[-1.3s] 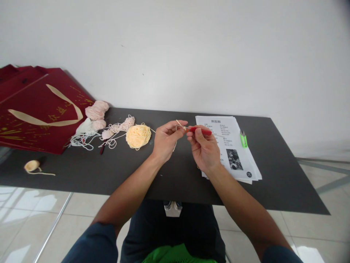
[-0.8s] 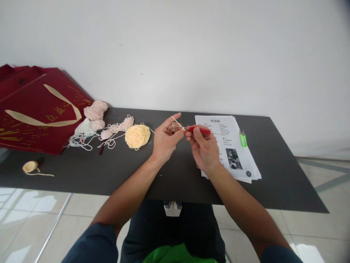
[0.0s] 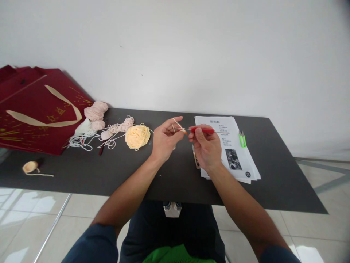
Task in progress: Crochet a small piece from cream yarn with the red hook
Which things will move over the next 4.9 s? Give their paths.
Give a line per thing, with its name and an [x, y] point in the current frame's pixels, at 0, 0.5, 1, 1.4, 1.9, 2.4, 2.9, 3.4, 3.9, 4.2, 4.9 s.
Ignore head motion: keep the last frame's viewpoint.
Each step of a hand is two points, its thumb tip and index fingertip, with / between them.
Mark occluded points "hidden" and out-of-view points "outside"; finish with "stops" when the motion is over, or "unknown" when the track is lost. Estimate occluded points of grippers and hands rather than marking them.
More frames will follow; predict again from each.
red-handled crochet hook: [202, 129] [211, 131] [208, 136] [200, 146] [197, 146] [197, 142] [211, 131] [211, 132] [212, 135] [210, 130] [202, 129]
cream crochet piece with orange stitch marker: [183, 130] [181, 130] [180, 129] [177, 127] [178, 125] [178, 125] [184, 132] [182, 133] [181, 138] [182, 136] [182, 129]
left hand: [186, 132]/[183, 118] [183, 131]/[181, 118] [181, 130]/[178, 119] [178, 128]/[174, 119] [178, 126]/[173, 118] [179, 127]/[177, 114] [186, 133]/[184, 120] [183, 133]/[184, 120] [181, 138]/[185, 126] [183, 137]/[184, 127] [184, 129]/[182, 125]
right hand: [197, 128]/[197, 129] [202, 128]/[204, 130] [198, 133]/[201, 133] [189, 144]/[190, 139] [188, 143]/[185, 138] [187, 140]/[189, 135] [199, 132]/[203, 131] [199, 130]/[202, 131] [198, 135]/[202, 135] [201, 131]/[204, 131] [197, 125]/[197, 127]

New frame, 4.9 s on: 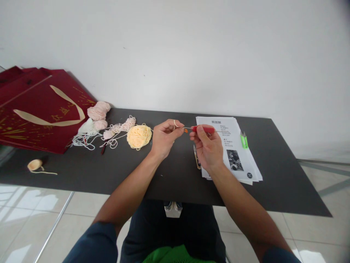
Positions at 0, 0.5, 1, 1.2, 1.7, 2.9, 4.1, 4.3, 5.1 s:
red-handled crochet hook: [203, 129] [204, 129] [194, 143] [200, 134] [209, 129] [208, 133] [201, 129] stops
cream crochet piece with orange stitch marker: [183, 129] [184, 128] [182, 126] [184, 129] [183, 130] [178, 140] [185, 130] [185, 131] [190, 134]
left hand: [185, 129]/[183, 126] [186, 128]/[182, 115] [183, 125]/[179, 116] [183, 126]/[180, 117] [185, 130]/[183, 118] [177, 139]/[186, 132] [188, 131]/[186, 119] [187, 131]/[187, 121] [192, 135]/[190, 125]
right hand: [199, 125]/[198, 127] [199, 126]/[198, 127] [187, 141]/[186, 134] [192, 134]/[192, 129] [201, 128]/[205, 128] [201, 134]/[205, 133] [199, 126]/[198, 127] [198, 127]/[197, 127] [192, 136]/[199, 127]

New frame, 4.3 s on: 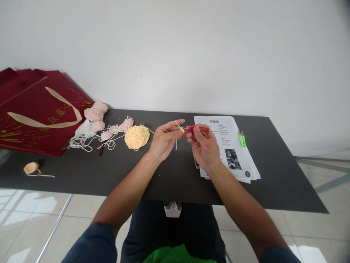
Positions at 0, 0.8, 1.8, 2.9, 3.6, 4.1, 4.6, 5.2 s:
red-handled crochet hook: [197, 129] [197, 131] [197, 132] [199, 131] [202, 130] [209, 133] [207, 137] [197, 144]
cream crochet piece with orange stitch marker: [183, 131] [187, 133] [188, 135] [185, 133] [182, 131] [180, 131] [178, 130] [176, 128]
left hand: [184, 131]/[184, 121] [189, 135]/[187, 125] [191, 137]/[189, 126] [188, 134]/[186, 125] [183, 131]/[182, 125] [181, 130]/[179, 125] [178, 130]/[177, 125] [175, 129]/[174, 123]
right hand: [195, 126]/[195, 127] [189, 136]/[196, 127] [191, 136]/[196, 127] [195, 127]/[195, 130] [197, 126]/[199, 128] [200, 130]/[204, 131] [196, 134]/[199, 135] [188, 140]/[188, 137]

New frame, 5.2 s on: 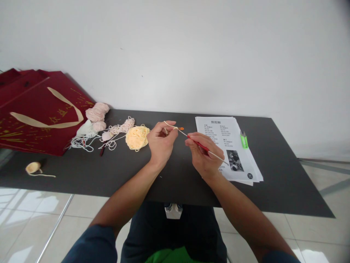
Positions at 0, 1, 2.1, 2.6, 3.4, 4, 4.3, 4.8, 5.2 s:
red-handled crochet hook: [199, 145] [202, 131] [206, 143] [197, 147] [195, 148] [202, 135] [207, 137] [203, 140] [211, 132]
cream crochet piece with orange stitch marker: [177, 129] [179, 132] [179, 132] [176, 129] [177, 126] [179, 128] [182, 133] [180, 132] [181, 136]
left hand: [176, 130]/[175, 124] [181, 132]/[178, 123] [178, 132]/[175, 119] [175, 129]/[171, 119] [179, 128]/[173, 117] [181, 131]/[178, 114] [184, 134]/[180, 116] [179, 132]/[178, 118] [184, 136]/[184, 122]
right hand: [189, 141]/[189, 138] [199, 126]/[196, 129] [195, 139]/[195, 139] [188, 143]/[186, 140] [184, 144]/[183, 137] [194, 135]/[196, 132] [194, 137]/[196, 136] [193, 138]/[193, 137] [201, 131]/[204, 132]

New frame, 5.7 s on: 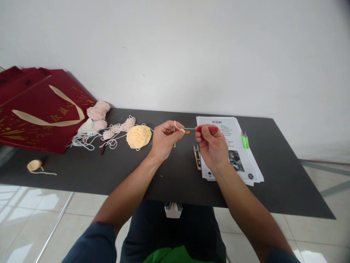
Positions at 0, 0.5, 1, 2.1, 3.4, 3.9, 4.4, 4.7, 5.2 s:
red-handled crochet hook: [207, 129] [204, 130] [205, 130] [198, 140] [202, 135] [207, 130] [211, 133] stops
cream crochet piece with orange stitch marker: [183, 131] [182, 130] [183, 130] [181, 128] [183, 130] [182, 131] [180, 133] [179, 136] [178, 142]
left hand: [185, 132]/[183, 128] [184, 130]/[182, 123] [185, 129]/[181, 116] [183, 127]/[175, 114] [184, 128]/[181, 116] [184, 130]/[179, 115] [183, 132]/[180, 118] [181, 136]/[183, 123] [178, 141]/[185, 131]
right hand: [203, 125]/[201, 128] [200, 125]/[199, 128] [199, 126]/[198, 128] [191, 136]/[190, 132] [195, 133]/[195, 130] [202, 128]/[201, 128] [202, 131]/[203, 131] [202, 133]/[203, 133] [202, 136]/[203, 135]

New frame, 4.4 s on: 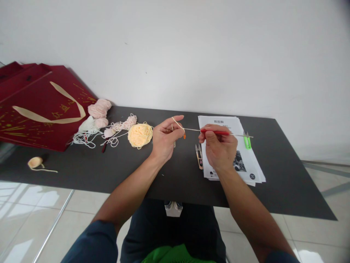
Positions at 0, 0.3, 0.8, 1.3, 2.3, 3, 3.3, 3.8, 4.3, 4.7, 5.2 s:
red-handled crochet hook: [215, 132] [215, 133] [215, 134] [210, 129] [202, 130] [212, 131] [211, 134] [199, 144] [202, 141] [197, 143] [213, 132]
cream crochet piece with orange stitch marker: [183, 131] [182, 134] [181, 141] [185, 133] [186, 129] [184, 129] [183, 128] [181, 127] [181, 125] [181, 124] [186, 129]
left hand: [186, 131]/[183, 117] [184, 135]/[187, 122] [181, 140]/[189, 130] [188, 135]/[188, 129] [189, 130]/[186, 119] [186, 129]/[183, 119] [184, 128]/[182, 119] [182, 126]/[178, 119] [182, 125]/[178, 119] [183, 125]/[180, 115] [190, 131]/[187, 117]
right hand: [206, 130]/[207, 130] [206, 132]/[207, 132] [206, 135]/[207, 134] [207, 126]/[204, 128] [199, 127]/[197, 128] [205, 128]/[206, 129] [202, 130]/[202, 130] [190, 143]/[191, 137] [192, 139]/[192, 133] [188, 141]/[190, 135] [204, 130]/[204, 130]

